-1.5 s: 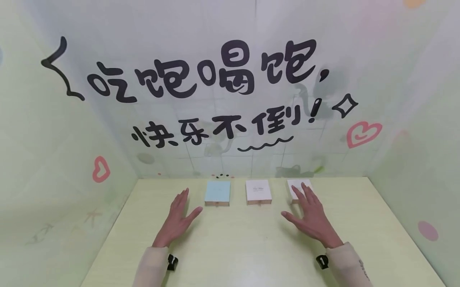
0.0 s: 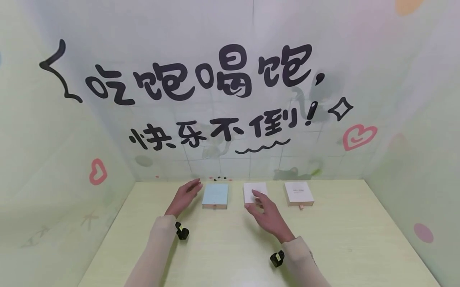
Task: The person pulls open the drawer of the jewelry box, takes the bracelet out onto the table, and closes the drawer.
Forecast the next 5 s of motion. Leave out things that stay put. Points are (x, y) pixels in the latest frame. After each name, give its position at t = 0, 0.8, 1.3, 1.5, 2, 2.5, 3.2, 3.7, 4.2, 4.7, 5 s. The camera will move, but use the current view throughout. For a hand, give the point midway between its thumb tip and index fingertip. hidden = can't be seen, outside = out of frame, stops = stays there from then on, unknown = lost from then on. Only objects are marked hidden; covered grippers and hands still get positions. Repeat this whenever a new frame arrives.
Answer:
light blue jewelry box with drawer: (215, 196) (215, 196) (215, 196) (216, 196) (216, 197) (215, 198) (212, 205) (210, 211) (208, 219) (206, 223) (206, 224)
left hand: (195, 181) (202, 181) (202, 183) (202, 183) (202, 184) (199, 187) (192, 199) (190, 212) (189, 223) (188, 229) (186, 225)
right hand: (243, 197) (227, 199) (221, 201) (220, 201) (219, 201) (219, 201) (220, 202) (220, 203) (216, 206) stops

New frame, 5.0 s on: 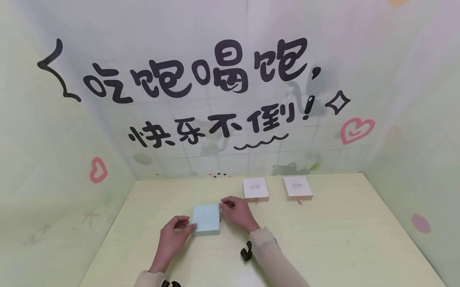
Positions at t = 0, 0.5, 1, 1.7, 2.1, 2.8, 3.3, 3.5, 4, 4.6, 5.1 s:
left hand: (187, 221) (202, 212) (207, 217) stops
right hand: (214, 203) (215, 209) (213, 217) (215, 218) (215, 219) (218, 219) (221, 219) (223, 219) (224, 219) stops

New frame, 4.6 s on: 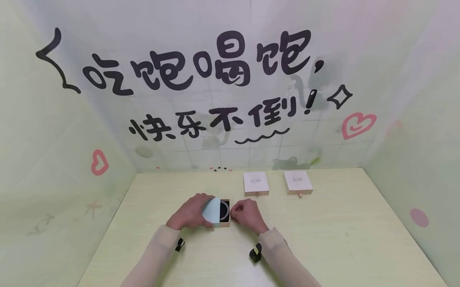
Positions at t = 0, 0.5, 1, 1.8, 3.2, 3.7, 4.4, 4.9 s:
right hand: (226, 213) (227, 213) (228, 213) (232, 214) (239, 212) (240, 212) (238, 207) (228, 210)

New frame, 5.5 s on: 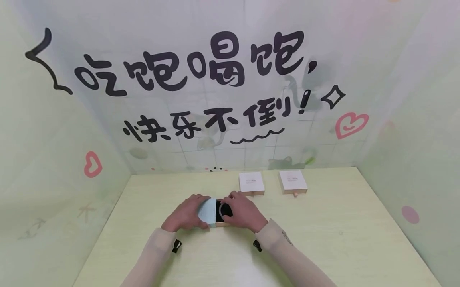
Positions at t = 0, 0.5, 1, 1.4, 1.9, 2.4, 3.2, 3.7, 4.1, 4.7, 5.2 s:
bangle bracelet: (229, 210) (228, 210) (227, 210) (227, 210) (225, 210) (223, 212) (215, 245) (215, 259) stops
right hand: (217, 210) (216, 210) (215, 211) (216, 212) (214, 210) (210, 213) (201, 245) (202, 262) (201, 264) (200, 256) (207, 236)

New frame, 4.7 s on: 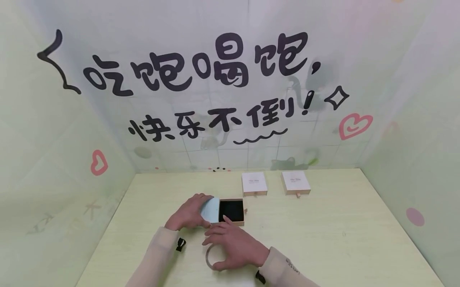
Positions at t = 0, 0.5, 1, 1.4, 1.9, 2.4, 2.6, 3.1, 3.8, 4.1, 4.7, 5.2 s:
right hand: (202, 254) (210, 234) (221, 212) (236, 194) (242, 201) (239, 211) (239, 211) (239, 212) (237, 211) (236, 211) (235, 212) (230, 212)

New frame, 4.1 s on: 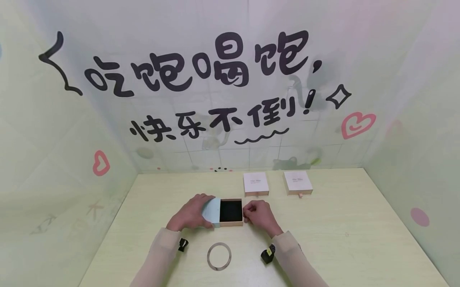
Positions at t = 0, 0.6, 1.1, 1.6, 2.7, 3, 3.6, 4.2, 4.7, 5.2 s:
left hand: (208, 212) (207, 213) (207, 213) (208, 213) (208, 212) (208, 212) (208, 212) (208, 212) (206, 208) (192, 206)
right hand: (238, 211) (237, 212) (232, 212) (230, 212) (222, 213) (220, 213) (217, 213) (215, 213) (215, 209) (212, 201)

